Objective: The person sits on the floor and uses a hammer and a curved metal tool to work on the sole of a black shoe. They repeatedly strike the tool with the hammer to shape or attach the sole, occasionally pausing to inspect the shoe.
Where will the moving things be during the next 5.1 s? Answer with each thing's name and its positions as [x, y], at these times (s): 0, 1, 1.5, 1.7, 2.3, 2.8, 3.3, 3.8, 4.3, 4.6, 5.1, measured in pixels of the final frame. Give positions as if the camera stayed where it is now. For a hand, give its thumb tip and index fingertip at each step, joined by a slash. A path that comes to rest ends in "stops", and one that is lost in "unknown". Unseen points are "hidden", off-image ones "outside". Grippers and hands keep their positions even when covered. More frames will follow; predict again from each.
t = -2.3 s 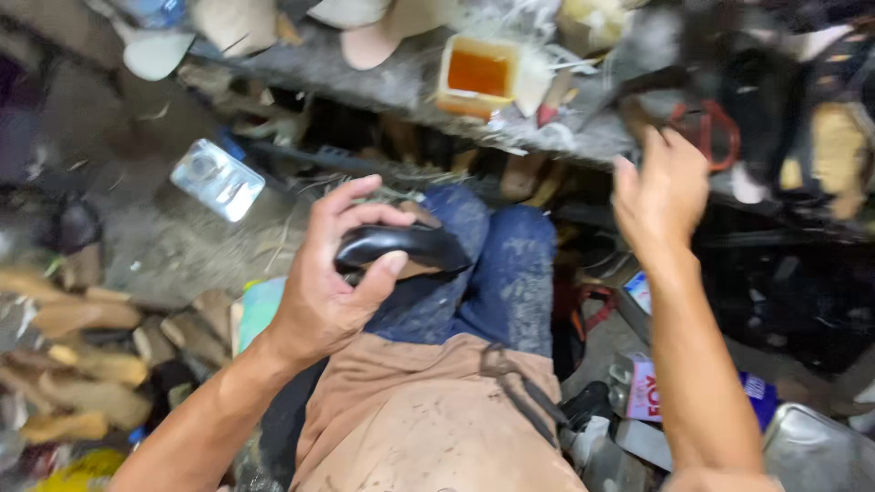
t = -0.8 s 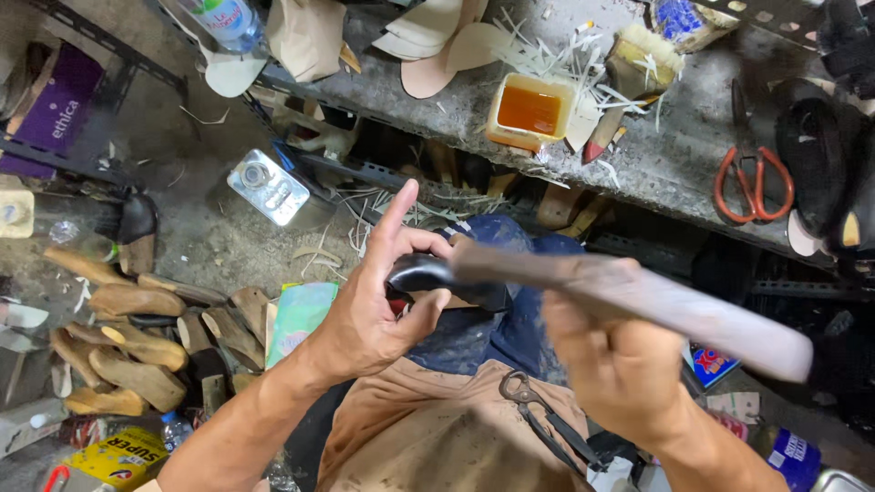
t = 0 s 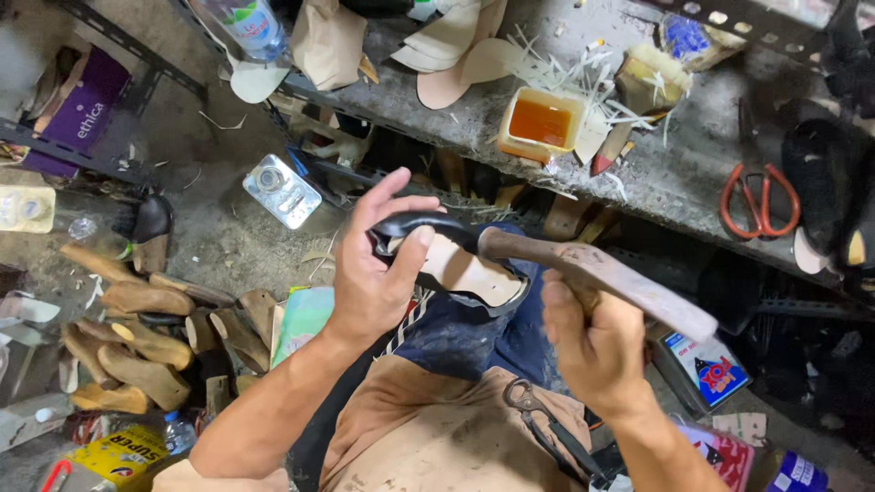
black leather shoe on a wooden last: [451, 260] [444, 246] [443, 254] [449, 273] [453, 291] [444, 289] [454, 282] [508, 296] [513, 306] [508, 309] [511, 303]
cobbler's hammer with wooden handle: [588, 277] [512, 289] [512, 308] [623, 324] [604, 334] [617, 328] [615, 297] [691, 370] [711, 342] [686, 287] [660, 325]
left hand: [426, 233]/[402, 176] [445, 254]/[424, 167] [447, 252]/[434, 178] [425, 271]/[416, 177] [381, 296]/[437, 208] [365, 283]/[422, 198] [406, 318]/[433, 223] [567, 357]/[574, 299] [531, 333]/[527, 302] [525, 332]/[524, 303] [537, 321]/[528, 291]
right hand: [557, 286]/[542, 297] [501, 297]/[506, 298] [499, 310]/[512, 312] [581, 317]/[593, 318] [555, 340]/[545, 318] [565, 335]/[552, 323] [582, 308]/[568, 344] [671, 366]/[655, 395] [682, 341]/[675, 359] [645, 289]/[635, 284] [645, 315]/[638, 314]

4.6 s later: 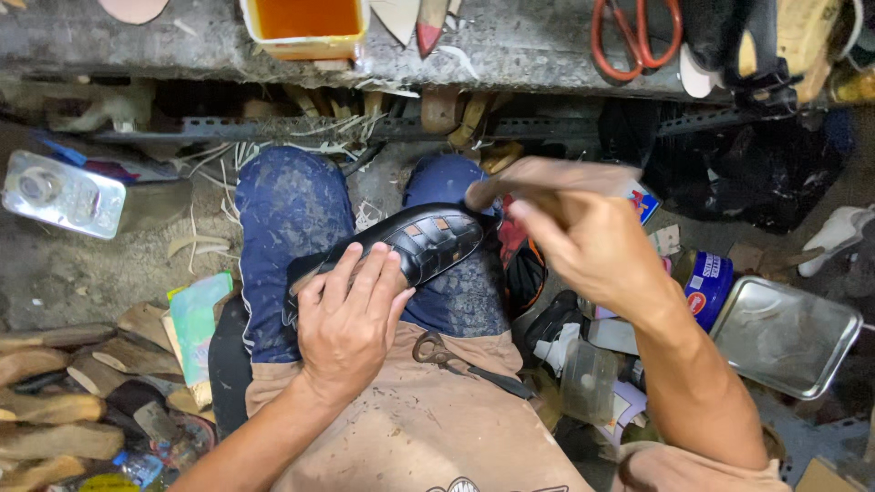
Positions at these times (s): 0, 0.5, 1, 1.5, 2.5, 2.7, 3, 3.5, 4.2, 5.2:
black leather shoe on a wooden last: [394, 253] [391, 249] [394, 251] [386, 262] [373, 261] [374, 260] [376, 258] [357, 273] [252, 287] [298, 305]
cobbler's hammer with wooden handle: [561, 189] [548, 230] [573, 234] [558, 19] [537, 29] stops
metal lasting pliers: [465, 365] [465, 365] [465, 365] [465, 365] [465, 365] [465, 365] [465, 365] [483, 356] [477, 347] [395, 359]
left hand: [409, 286]/[395, 256] [410, 278]/[391, 244] [412, 281]/[392, 244] [417, 337]/[422, 329] [331, 237]/[380, 214] [333, 235]/[383, 215] [336, 235]/[384, 217] [329, 330]/[398, 314] [291, 298]/[266, 224] [333, 334]/[316, 259]
right hand: [514, 208]/[506, 199] [528, 228]/[525, 221] [552, 241]/[543, 257] [542, 45]/[554, 7] [439, 185]/[444, 160] [440, 187]/[445, 161] [441, 187]/[446, 162] [474, 320]/[484, 325] [469, 361]/[470, 334] [411, 418]/[404, 425]

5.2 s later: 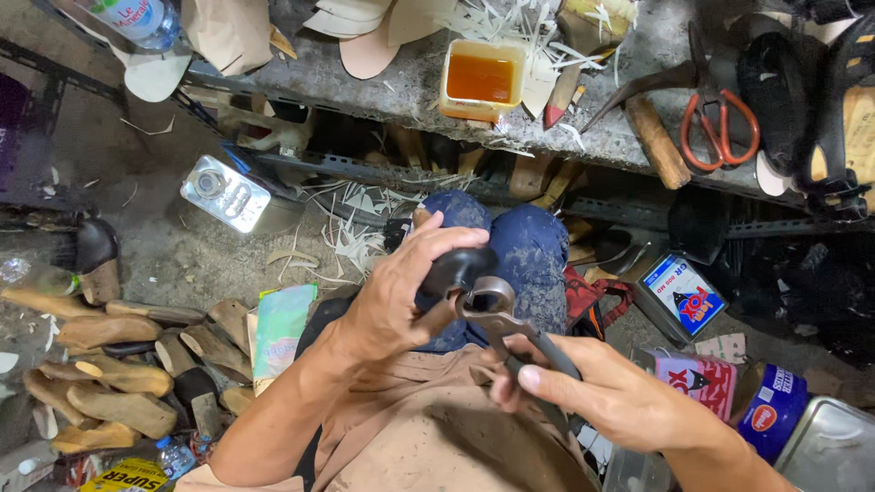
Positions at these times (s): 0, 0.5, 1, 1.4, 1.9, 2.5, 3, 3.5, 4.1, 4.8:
black leather shoe on a wooden last: [451, 268] [438, 282] [427, 262] [450, 279] [441, 270] [453, 276] [459, 287] [409, 267] [400, 279] [382, 261]
metal lasting pliers: [509, 332] [500, 339] [526, 359] [496, 359] [502, 334] [501, 365] [524, 374] [471, 344] [463, 360] [439, 312]
left hand: [471, 296]/[473, 236] [454, 298]/[462, 248] [450, 275]/[448, 236] [465, 295]/[474, 262] [457, 298]/[457, 237] [463, 315]/[478, 282] [467, 319]/[482, 268] [406, 307]/[430, 243] [394, 317]/[419, 268] [351, 273]/[387, 233]
right hand: [523, 374]/[505, 392] [500, 371]/[487, 344] [513, 379]/[492, 389] [496, 403]/[476, 384] [513, 364]/[514, 324] [506, 408]/[470, 371] [526, 408]/[529, 441] [478, 377]/[472, 348] [470, 381]/[463, 353] [447, 341]/[427, 308]

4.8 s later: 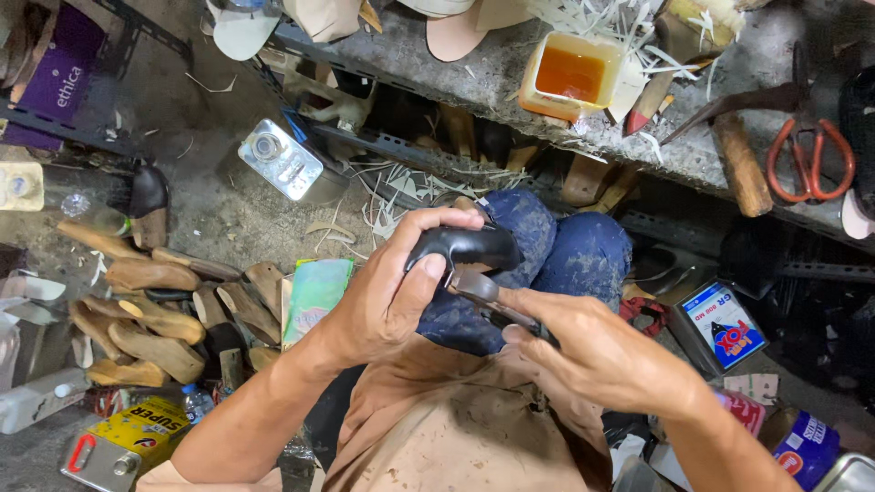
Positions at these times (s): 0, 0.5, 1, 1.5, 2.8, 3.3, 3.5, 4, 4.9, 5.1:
black leather shoe on a wooden last: [465, 247] [484, 250] [507, 272] [511, 276] [496, 268] [508, 290] [489, 270] [479, 258] [493, 255] [500, 258]
cobbler's hammer with wooden handle: [734, 137] [734, 137] [734, 137] [734, 137] [734, 137] [734, 137] [734, 137] [734, 137] [733, 123] [789, 128]
metal lasting pliers: [503, 306] [528, 311] [550, 330] [556, 336] [542, 320] [552, 347] [533, 313] [509, 308] [566, 421] [566, 421]
left hand: [437, 255]/[469, 219] [462, 266]/[493, 231] [496, 301]/[525, 260] [504, 304]/[530, 262] [489, 289]/[512, 249] [508, 314]/[530, 270] [485, 289]/[503, 244] [466, 270]/[485, 231] [497, 269]/[488, 194] [508, 276]/[497, 192]
right hand: [507, 336]/[487, 300] [566, 342]/[548, 309] [632, 376]/[588, 329] [642, 377]/[596, 329] [614, 353]/[575, 317] [608, 384]/[604, 360] [571, 351]/[553, 308] [526, 335]/[528, 306] [706, 144]/[741, 117] [758, 152]/[765, 127]

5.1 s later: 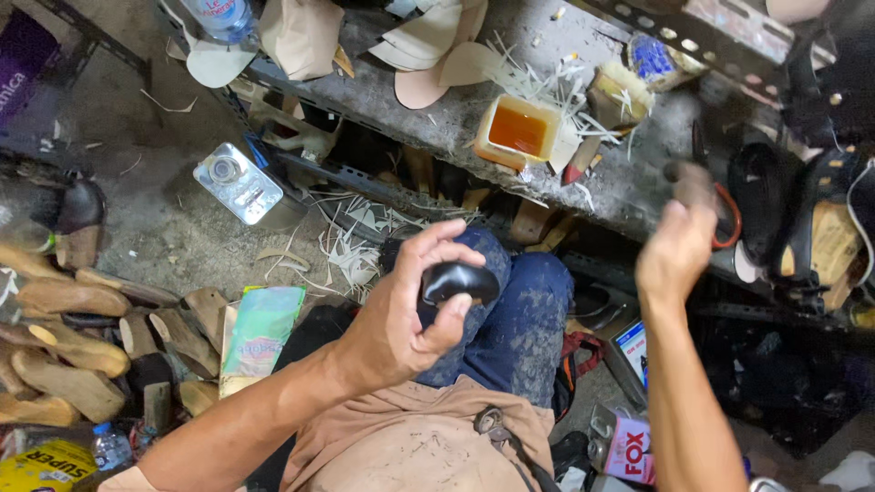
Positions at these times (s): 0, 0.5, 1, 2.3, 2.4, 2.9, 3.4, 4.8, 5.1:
black leather shoe on a wooden last: [458, 284] [473, 301] [465, 306] [481, 310] [482, 309] [465, 303] [468, 306] [480, 307] [482, 311]
cobbler's hammer with wooden handle: [690, 189] [621, 355] [625, 356] [543, 333] [538, 330] [506, 325] [515, 327] [600, 308] [612, 299]
left hand: [465, 300]/[457, 225] [497, 323]/[486, 236] [487, 325]/[474, 234] [472, 296]/[449, 252] [473, 297]/[449, 251] [466, 295]/[443, 249] [465, 297]/[441, 249] [480, 300]/[485, 256] [510, 291]/[526, 260]
right hand: [670, 206]/[675, 186] [588, 360]/[588, 334] [574, 351]/[575, 324] [518, 351]/[522, 328] [517, 347]/[519, 325] [493, 341]/[499, 331] [514, 339]/[511, 318] [573, 318]/[558, 314] [577, 301]/[570, 313]

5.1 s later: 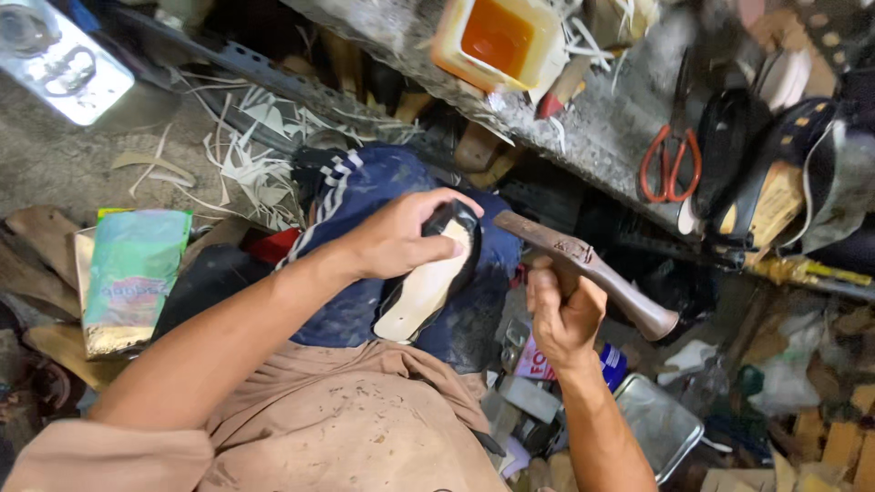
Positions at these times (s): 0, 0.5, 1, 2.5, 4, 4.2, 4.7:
black leather shoe on a wooden last: [428, 273] [436, 271] [442, 276] [425, 349] [489, 363] [468, 277] [447, 261]
cobbler's hammer with wooden handle: [574, 267] [533, 298] [608, 308] [575, 368] [569, 350] [584, 347] [588, 312]
left hand: [463, 252]/[482, 212] [461, 254]/[481, 220] [461, 254]/[488, 224] [427, 367]/[449, 282] [519, 448]/[527, 381] [474, 336]/[489, 294] [451, 294]/[445, 266]
right hand: [538, 267]/[527, 278] [503, 286]/[513, 289] [578, 304]/[544, 280] [542, 374]/[533, 354] [551, 352]/[537, 364] [564, 343]/[547, 360] [568, 313]/[555, 331]

